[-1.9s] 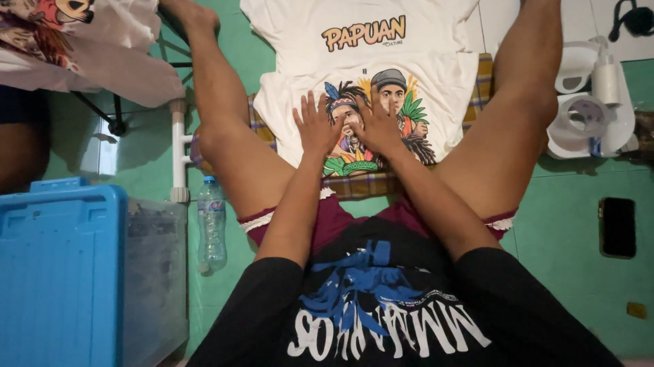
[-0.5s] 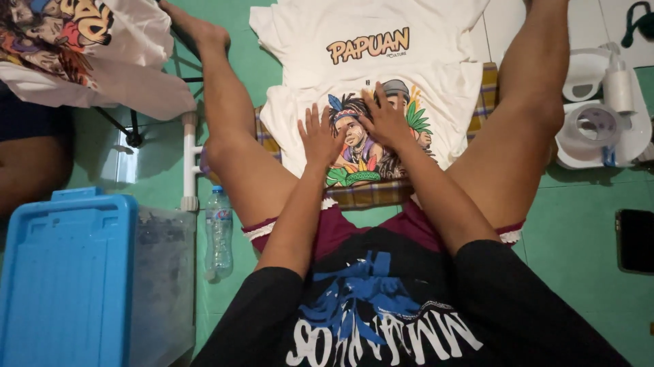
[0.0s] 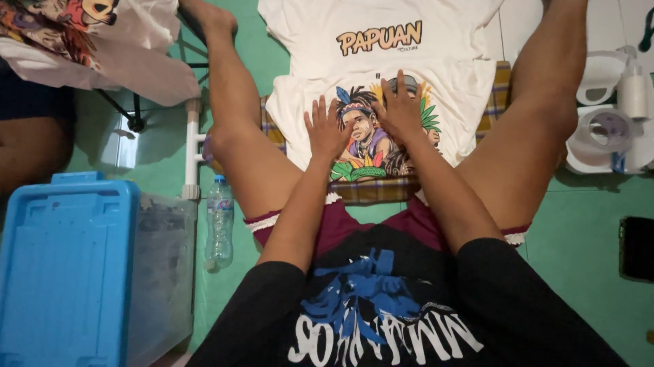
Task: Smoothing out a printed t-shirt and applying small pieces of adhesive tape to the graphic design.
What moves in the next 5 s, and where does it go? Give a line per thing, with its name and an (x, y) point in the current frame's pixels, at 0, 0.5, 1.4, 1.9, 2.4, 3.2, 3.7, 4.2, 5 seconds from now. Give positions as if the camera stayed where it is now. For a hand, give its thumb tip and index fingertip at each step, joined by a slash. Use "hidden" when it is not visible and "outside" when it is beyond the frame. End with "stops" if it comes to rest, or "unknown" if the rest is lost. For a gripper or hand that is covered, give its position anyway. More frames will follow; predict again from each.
left hand: (355, 123)/(335, 101) (355, 124)/(334, 101) (354, 127)/(337, 103) (354, 127)/(338, 102) (355, 128)/(339, 102) (356, 127)/(339, 102) (355, 128)/(340, 101) (339, 114)/(347, 107) (339, 120)/(324, 100)
right hand: (371, 105)/(382, 80) (382, 98)/(396, 70) (378, 121)/(392, 91) (379, 118)/(393, 92) (368, 120)/(381, 85) (357, 132)/(360, 100) (353, 130)/(355, 100) (343, 141)/(345, 109) (344, 143)/(342, 112)

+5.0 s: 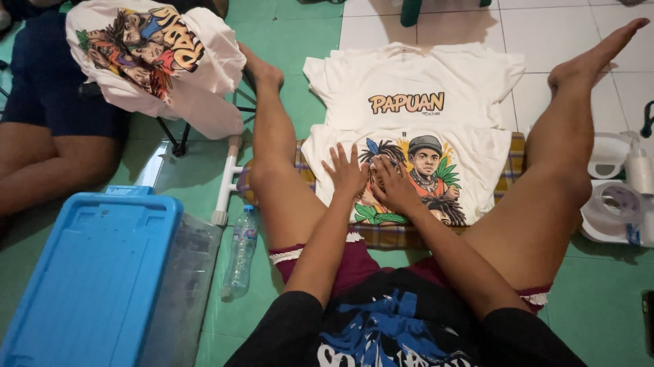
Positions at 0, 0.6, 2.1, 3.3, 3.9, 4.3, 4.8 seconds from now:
left hand: (366, 165)/(354, 146) (347, 198)/(350, 149) (355, 162)/(343, 144) (376, 178)/(373, 152) (370, 190)/(371, 150) stops
right hand: (370, 185)/(371, 157) (348, 193)/(348, 168) (353, 186)/(351, 163) (365, 183)/(373, 154) (359, 195)/(360, 167) stops

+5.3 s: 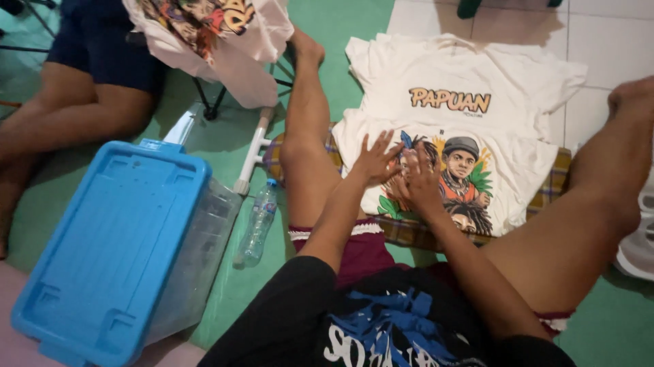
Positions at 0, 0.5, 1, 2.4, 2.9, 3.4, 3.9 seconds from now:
left hand: (399, 172)/(403, 145) (395, 156)/(390, 135) (396, 157)/(389, 134) (400, 166)/(389, 134) (403, 165)/(390, 133) (389, 151)/(390, 133) (389, 152)/(390, 134)
right hand: (392, 181)/(404, 154) (385, 192)/(388, 172) (389, 181)/(395, 155) (387, 180)/(400, 152) (389, 176)/(405, 149) (381, 185)/(389, 157) (388, 183)/(393, 163)

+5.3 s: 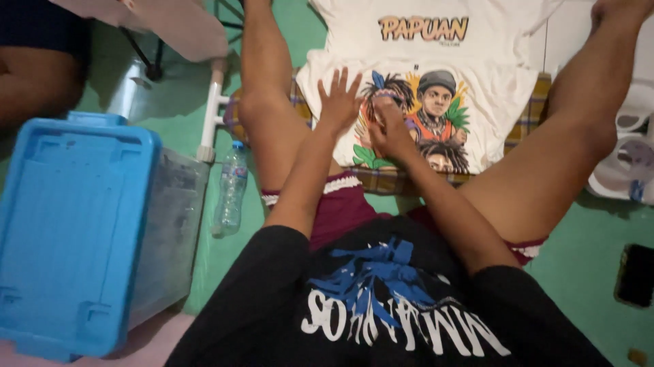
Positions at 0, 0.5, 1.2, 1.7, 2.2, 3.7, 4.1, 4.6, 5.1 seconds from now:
left hand: (364, 97)/(361, 74) (361, 97)/(361, 75) (373, 127)/(376, 85) (364, 123)/(371, 82) (364, 128)/(371, 82) (374, 109)/(377, 89) (376, 116)/(377, 101) (383, 106)/(390, 88) (373, 94)/(378, 69)
right hand: (374, 125)/(374, 99) (394, 114)/(398, 89) (368, 128)/(367, 91) (354, 129)/(356, 100) (356, 128)/(360, 104) (364, 124)/(370, 97) (373, 113)/(375, 88) (403, 105)/(387, 98) (401, 102)/(395, 95)

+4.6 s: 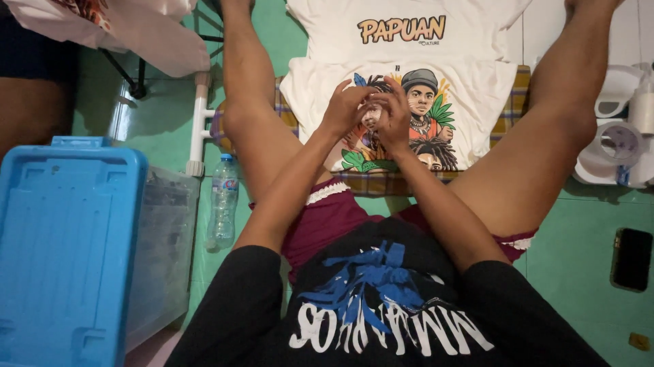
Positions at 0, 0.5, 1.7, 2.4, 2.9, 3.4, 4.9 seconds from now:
small piece of clear adhesive tape: (370, 105) (357, 94) (375, 102) (372, 110) hidden hidden hidden
left hand: (371, 107)/(376, 88) (359, 95)/(362, 70) (370, 97)/(383, 84) (368, 117)/(372, 71) (351, 137)/(343, 84) stops
right hand: (390, 104)/(373, 98) (388, 102)/(381, 95) (380, 114)/(369, 101) (367, 123)/(373, 94) (348, 142)/(348, 118) (350, 141)/(347, 117) (346, 136)/(347, 111)

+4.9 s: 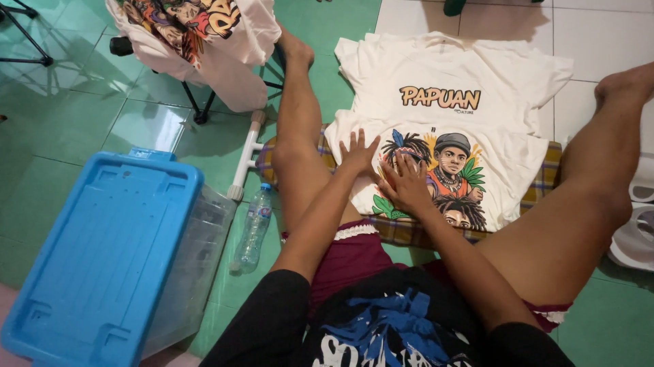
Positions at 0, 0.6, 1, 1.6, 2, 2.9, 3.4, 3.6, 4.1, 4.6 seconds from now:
left hand: (380, 185)/(379, 137) (383, 179)/(379, 137) (385, 174)/(379, 138) (380, 152)/(373, 132) stops

